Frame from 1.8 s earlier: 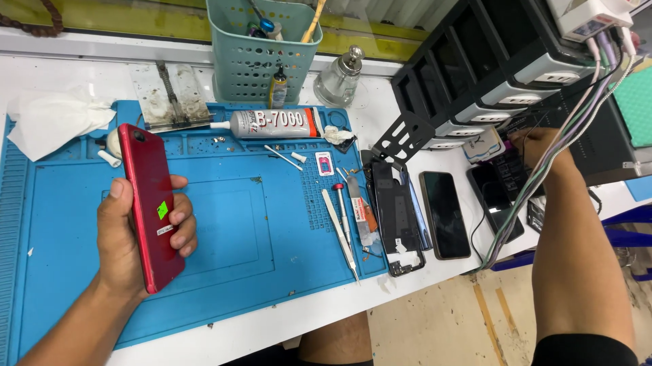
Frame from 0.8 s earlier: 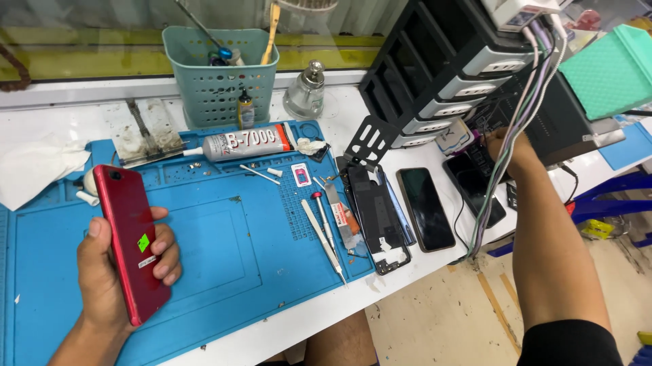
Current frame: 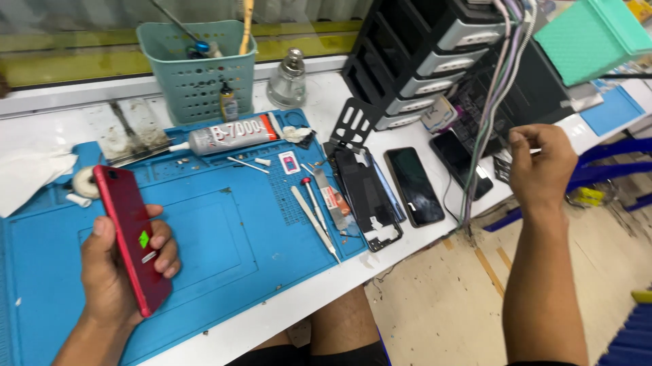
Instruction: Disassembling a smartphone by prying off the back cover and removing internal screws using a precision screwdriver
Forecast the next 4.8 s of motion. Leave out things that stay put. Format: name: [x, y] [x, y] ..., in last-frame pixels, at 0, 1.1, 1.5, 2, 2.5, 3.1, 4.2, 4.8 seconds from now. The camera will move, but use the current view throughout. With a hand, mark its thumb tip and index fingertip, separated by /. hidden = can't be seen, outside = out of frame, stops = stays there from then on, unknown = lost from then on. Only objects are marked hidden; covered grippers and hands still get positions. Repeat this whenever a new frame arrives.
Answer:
red smartphone with cracked screen: [132, 240] [180, 245] [183, 248] [182, 249] [183, 249] [179, 249] [175, 253] [189, 259]
small thin pry pick: [532, 150] [203, 236] [209, 229] [208, 229] [208, 228] [201, 227] [192, 237] hidden
left hand: [102, 221]/[159, 212] [178, 233]/[173, 224] [180, 237]/[173, 225] [179, 236]/[172, 224] [182, 237]/[173, 226] [180, 237]/[172, 226] [168, 234]/[172, 232] [174, 235]/[199, 249]
right hand: [519, 136]/[515, 135] [212, 226]/[204, 226] [215, 228]/[211, 225] [213, 231]/[211, 223] [214, 230]/[214, 222] [206, 228]/[206, 222] [190, 237]/[196, 227] [185, 224]/[197, 228]

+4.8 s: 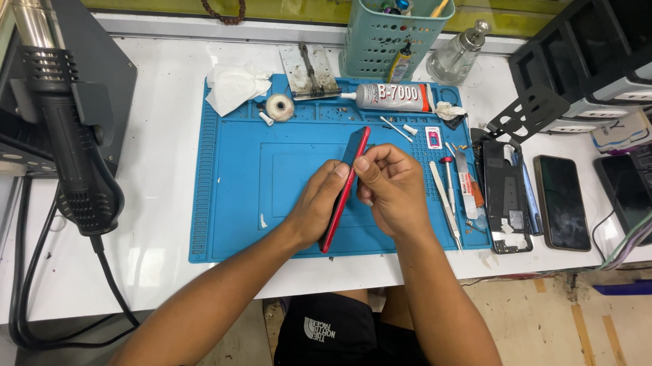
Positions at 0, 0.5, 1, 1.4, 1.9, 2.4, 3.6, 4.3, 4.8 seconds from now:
red smartphone with cracked screen: [345, 189] [337, 191] [336, 190] [348, 193] [342, 173] [337, 122] [318, 147] [320, 132] [325, 139]
left hand: [345, 164]/[351, 184] [337, 163]/[364, 185] [333, 168]/[354, 195] [356, 166]/[371, 183] [332, 168]/[343, 150] [277, 131]/[287, 123] [303, 126]/[307, 136] [324, 126]/[320, 135] [322, 131]/[319, 139]
right hand: [357, 158]/[361, 165] [346, 166]/[356, 174] [334, 179]/[349, 178] [354, 164]/[360, 179] [376, 149]/[368, 119] [352, 162]/[357, 143] [337, 181]/[344, 182] [334, 171]/[325, 167] [336, 181]/[334, 180]

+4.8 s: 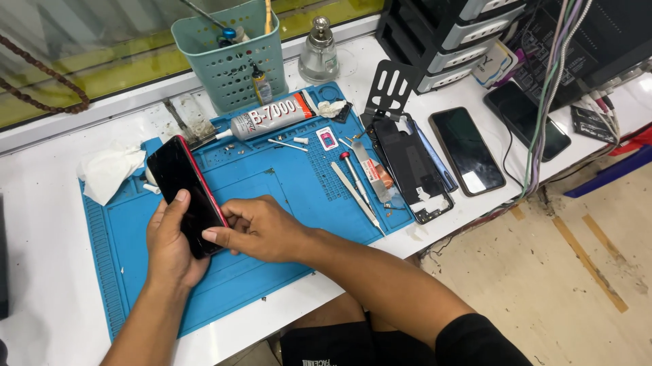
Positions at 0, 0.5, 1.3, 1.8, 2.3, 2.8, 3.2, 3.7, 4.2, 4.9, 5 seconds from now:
red smartphone with cracked screen: [188, 196] [186, 197] [186, 197] [184, 196] [176, 199] [167, 209] [171, 212] [180, 214] [188, 214] [197, 219] [193, 217]
small thin pry pick: hidden hidden hidden hidden hidden [212, 250] [216, 250] [225, 255] [228, 260] stops
left hand: [187, 188]/[189, 195] [182, 189]/[186, 196] [182, 198]/[189, 198] [186, 198]/[189, 198] [181, 194]/[184, 195] [170, 199]/[174, 206] [173, 200]/[178, 206] [184, 204]/[184, 207] [190, 205]/[192, 207] [206, 219]/[202, 212] [204, 212]/[195, 213]
right hand: [210, 234]/[215, 231] [208, 236]/[222, 236] [204, 244]/[229, 234] [210, 235]/[235, 232] [204, 235]/[209, 229] [209, 252]/[193, 241] [216, 249]/[199, 241] [228, 253]/[208, 247] [231, 258]/[212, 249] [232, 266]/[219, 257] [229, 260]/[224, 258]

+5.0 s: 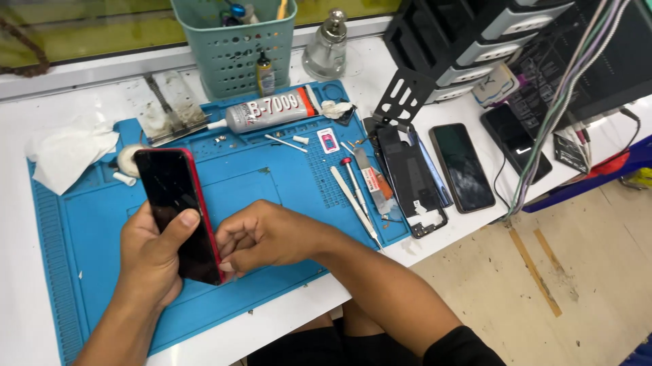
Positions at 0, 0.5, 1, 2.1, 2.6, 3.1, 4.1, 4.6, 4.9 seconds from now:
red smartphone with cracked screen: [180, 216] [177, 209] [175, 204] [174, 205] [190, 210] [174, 206] [166, 201] [162, 213] [161, 208]
small thin pry pick: [223, 268] [233, 255] [240, 243] [234, 242] [234, 258] [236, 244] [230, 232] [224, 242] [224, 236]
left hand: [194, 211]/[182, 210] [194, 205]/[179, 203] [196, 200]/[178, 204] [188, 198]/[180, 199] [202, 207]/[193, 203] [193, 202]/[179, 204] [179, 197]/[166, 200] [174, 198]/[171, 203] [173, 196]/[170, 199]
right hand: [224, 269]/[218, 266] [237, 255]/[218, 255] [245, 239]/[225, 239] [238, 243]/[227, 244] [238, 259]/[225, 259] [245, 243]/[238, 250] [236, 230]/[227, 235] [228, 242]/[218, 241] [227, 235]/[214, 233]

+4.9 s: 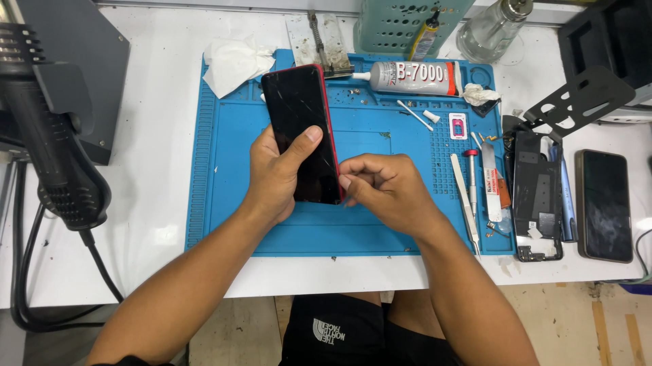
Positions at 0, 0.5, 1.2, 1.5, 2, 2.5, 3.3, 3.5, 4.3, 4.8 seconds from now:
red smartphone with cracked screen: [303, 134] [304, 139] [320, 164] [323, 166] [320, 173] [322, 181] [311, 186] [310, 194] [311, 208] [329, 122]
small thin pry pick: [340, 180] [349, 170] [362, 155] [364, 147] [376, 139] [382, 142] [370, 172] [367, 184] [362, 174] [396, 139]
left hand: [318, 126]/[311, 129] [319, 140]/[307, 138] [339, 159]/[332, 147] [343, 163]/[335, 155] [338, 172]/[329, 170] [341, 179]/[336, 170] [331, 198]/[329, 184] [334, 209]/[327, 198] [327, 223]/[317, 209] [282, 110]/[281, 106]
right hand: [344, 181]/[333, 175] [345, 172]/[333, 154] [360, 155]/[372, 96] [362, 145]/[364, 105] [375, 138]/[367, 121] [384, 137]/[372, 129] [369, 172]/[346, 142] [369, 186]/[345, 140] [362, 172]/[343, 160] [393, 135]/[395, 110]

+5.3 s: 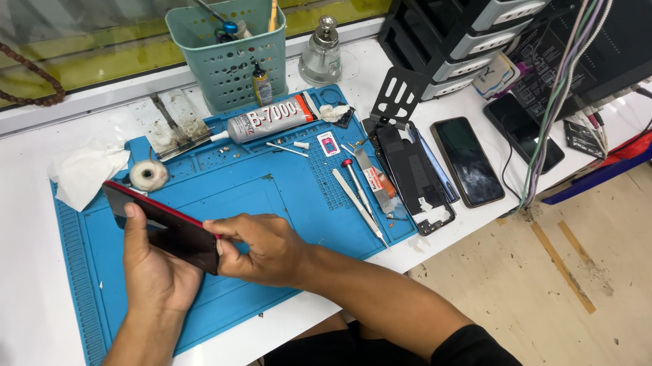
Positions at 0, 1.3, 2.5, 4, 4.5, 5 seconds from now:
red smartphone with cracked screen: [163, 226] [173, 198] [175, 195] [187, 201] [187, 202] [193, 198]
small thin pry pick: [218, 246] [231, 232] hidden [224, 232] hidden hidden
left hand: [130, 206]/[159, 210] [202, 213]/[149, 176] [217, 241]/[164, 184] [232, 246]/[174, 181] [233, 248]/[170, 187] [240, 249]/[188, 188]
right hand: [220, 240]/[212, 224] [231, 232]/[202, 201] [224, 248]/[197, 216] [227, 233]/[202, 200] [226, 235]/[210, 201] [229, 234]/[207, 203]

